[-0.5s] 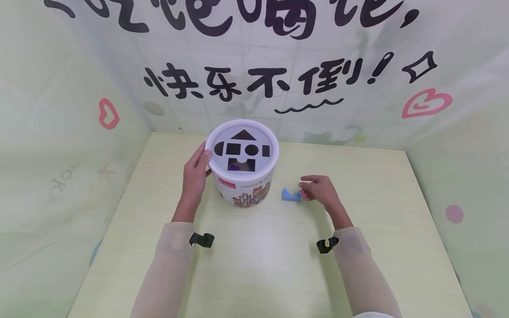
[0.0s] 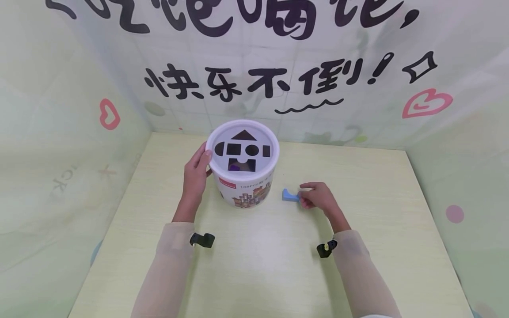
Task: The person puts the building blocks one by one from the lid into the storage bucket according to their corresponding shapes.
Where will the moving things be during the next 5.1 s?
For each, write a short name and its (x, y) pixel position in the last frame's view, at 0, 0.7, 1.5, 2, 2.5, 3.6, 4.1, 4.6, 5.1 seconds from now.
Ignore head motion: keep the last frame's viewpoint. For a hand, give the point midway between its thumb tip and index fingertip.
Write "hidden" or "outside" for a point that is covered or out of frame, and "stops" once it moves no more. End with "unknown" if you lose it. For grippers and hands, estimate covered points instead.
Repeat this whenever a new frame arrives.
light blue arch block: (292, 197) (292, 197) (294, 191) (300, 176) (303, 164) (293, 154) (286, 153) (265, 157) (249, 159)
right hand: (292, 191) (290, 197) (293, 191) (299, 176) (302, 165) (292, 155) (285, 155) (264, 157) (251, 159)

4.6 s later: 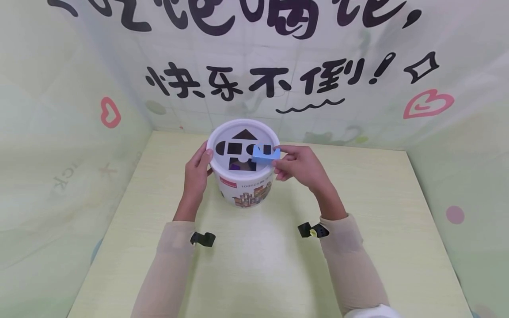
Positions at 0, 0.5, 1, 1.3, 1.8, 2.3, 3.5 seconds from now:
light blue arch block: (266, 156) (250, 159) (244, 159) (241, 161) (239, 163) (240, 164) hidden
right hand: (265, 157) (252, 158) (244, 159) (241, 160) (240, 161) (240, 162) (247, 157)

